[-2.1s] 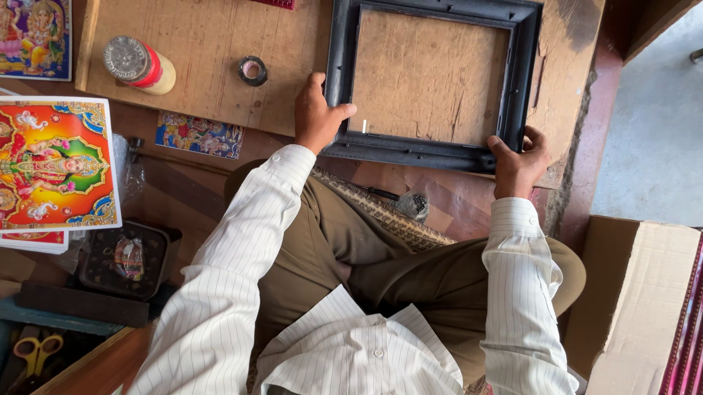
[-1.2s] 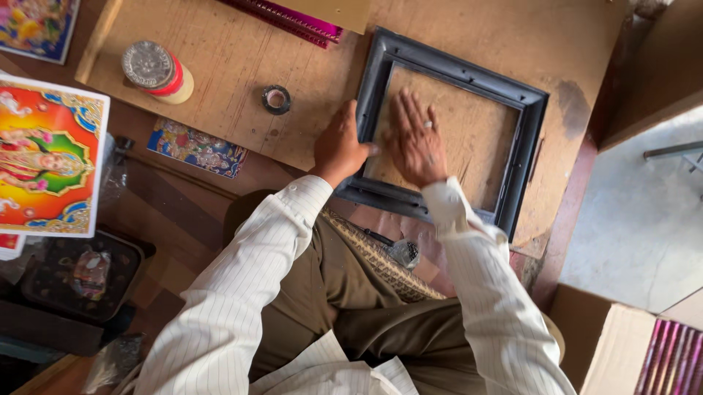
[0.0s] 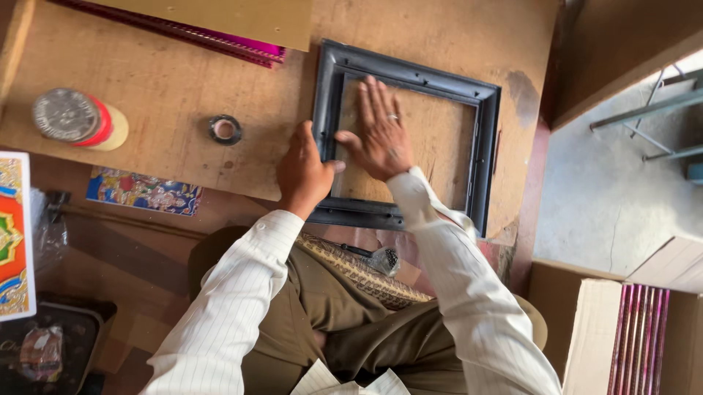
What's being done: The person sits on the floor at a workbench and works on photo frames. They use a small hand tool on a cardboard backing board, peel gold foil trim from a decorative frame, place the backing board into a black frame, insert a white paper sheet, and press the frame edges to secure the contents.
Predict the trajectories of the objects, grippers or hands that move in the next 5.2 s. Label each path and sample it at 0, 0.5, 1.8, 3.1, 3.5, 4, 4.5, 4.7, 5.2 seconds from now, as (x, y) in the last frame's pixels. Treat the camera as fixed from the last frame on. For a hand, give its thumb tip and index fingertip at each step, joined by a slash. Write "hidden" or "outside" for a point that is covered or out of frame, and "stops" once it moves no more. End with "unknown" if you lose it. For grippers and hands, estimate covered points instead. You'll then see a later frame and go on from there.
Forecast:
left hand: (341, 162)/(310, 121) (334, 163)/(302, 121) (331, 158)/(300, 118) (334, 154)/(308, 116) (325, 155)/(302, 121) (325, 156)/(300, 123) stops
right hand: (346, 133)/(373, 87) (345, 152)/(362, 114) (352, 167)/(384, 118) (330, 243)/(345, 187) (328, 175)/(358, 124) (373, 175)/(416, 131) (422, 158)/(467, 128) (345, 178)/(381, 122) (400, 134)/(443, 90)

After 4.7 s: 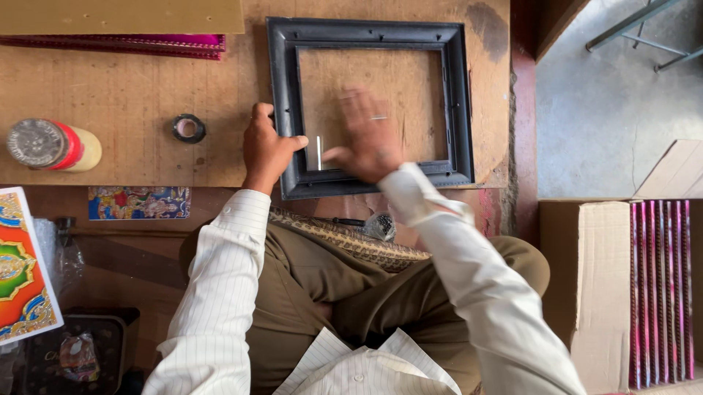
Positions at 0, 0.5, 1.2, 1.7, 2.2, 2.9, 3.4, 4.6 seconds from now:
left hand: (304, 140)/(273, 113) (306, 143)/(273, 116) (306, 140)/(275, 114) (310, 139)/(277, 109) (306, 136)/(276, 110) (298, 138)/(270, 114) (291, 125)/(272, 112) (301, 131)/(269, 112)
right hand: (325, 154)/(349, 91) (371, 99)/(407, 44) (359, 116)/(388, 62) (298, 100)/(313, 48) (306, 222)/(315, 157) (391, 126)/(425, 79) (478, 136)/(482, 132) (436, 164)/(448, 151)

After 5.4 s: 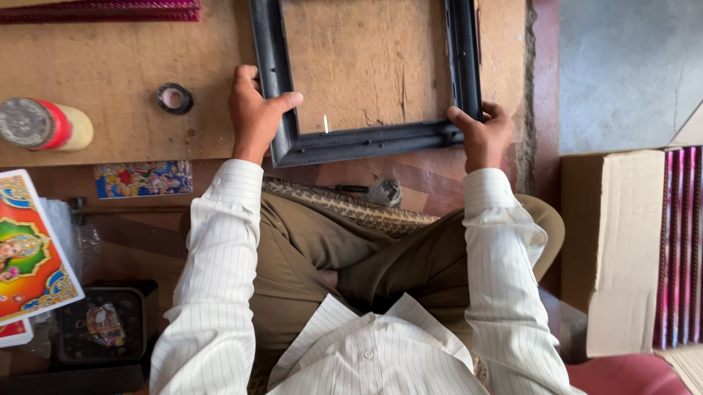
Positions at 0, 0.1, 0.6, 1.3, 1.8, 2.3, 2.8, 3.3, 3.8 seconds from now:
black photo frame: (368, 60) (370, 61) (390, 20) (381, 39) (371, 60) (370, 59) (370, 68) stops
colourful deity print with white back: (24, 250) (24, 250) (24, 250) (24, 250) (24, 250) (24, 250) (24, 250) (24, 250) outside
left hand: (298, 94)/(263, 72) (297, 90)/(263, 66) (291, 80)/(247, 48) (299, 85)/(264, 58) (299, 92)/(259, 60) (302, 90)/(292, 63) (265, 57)/(258, 64) (123, 206)/(74, 202) (99, 232)/(40, 235)
right hand: (452, 112)/(474, 103) (454, 112)/(471, 103) (469, 101)/(492, 93) (462, 108)/(481, 99) (449, 117)/(478, 107) (441, 115)/(455, 93) (495, 77)/(502, 71) (503, 71)/(500, 69) (506, 68)/(502, 63)

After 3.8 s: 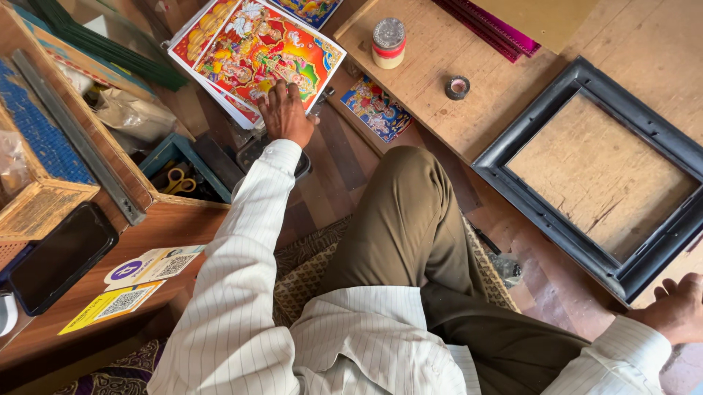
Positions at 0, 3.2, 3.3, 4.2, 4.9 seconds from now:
black photo frame: (602, 178) (602, 178) (602, 178) (586, 179) (574, 178)
colourful deity print with white back: (269, 60) outside outside (591, 176) (583, 177)
right hand: (692, 284)/(691, 278) outside outside (632, 263)/(654, 271) (619, 255)/(667, 260)

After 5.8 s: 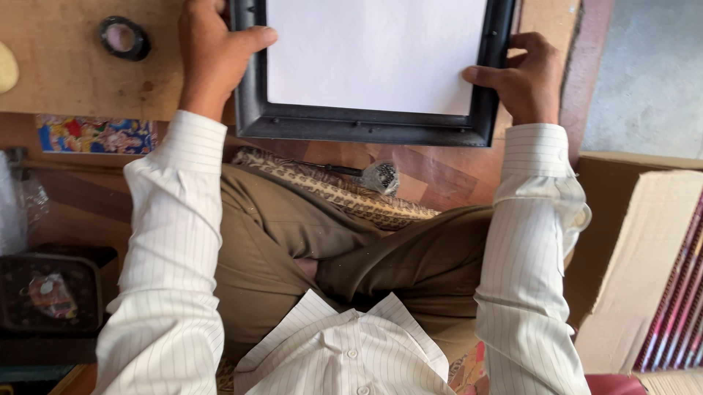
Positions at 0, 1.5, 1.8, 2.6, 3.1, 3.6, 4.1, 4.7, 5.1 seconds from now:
colourful deity print with white back: (373, 31) (374, 29) (378, 30) (382, 29) (371, 30) (372, 28) (381, 27) (384, 21) (378, 19)
left hand: (271, 32)/(249, 18) (270, 34)/(249, 15) (278, 34)/(246, 2) (278, 33)/outside (268, 35)/outside (266, 36)/outside (277, 35)/outside (269, 16)/outside outside
right hand: (470, 73)/(509, 41) (471, 74)/(508, 43) (472, 75)/(513, 41) (473, 74)/(512, 40) (465, 75)/(504, 41) (464, 76)/(502, 43) (469, 76)/(513, 44) (484, 62)/(517, 39) (514, 25)/(533, 16)

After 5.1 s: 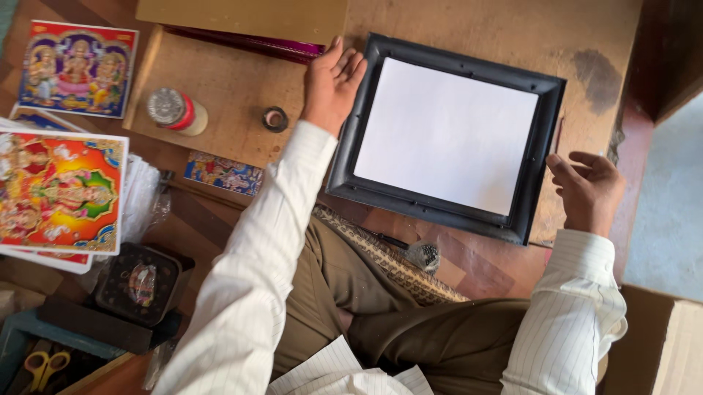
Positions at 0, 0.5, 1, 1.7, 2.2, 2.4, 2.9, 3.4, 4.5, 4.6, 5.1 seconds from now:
brown backing board: (242, 15) outside (158, 21) (524, 128) (487, 132) (477, 128) (474, 117) (465, 118) (443, 134) stops
left hand: (335, 43)/(343, 39) outside/(299, 7) (288, 71)/(302, 76) (420, 216)/(424, 213) (350, 108)/(350, 101) (356, 115)/(357, 107) (365, 125)/(365, 115) (369, 135)/(360, 117) (353, 141)/(346, 124) stops
right hand: (554, 157)/(571, 154) (553, 153)/(570, 148) (518, 153)/(527, 129) (679, 189)/(657, 164) (628, 157)/(605, 143) (619, 148)/(596, 131) (606, 140)/(593, 119) (574, 151)/(574, 133) (523, 166)/(549, 166) (520, 171)/(547, 169) (527, 166)/(542, 161)

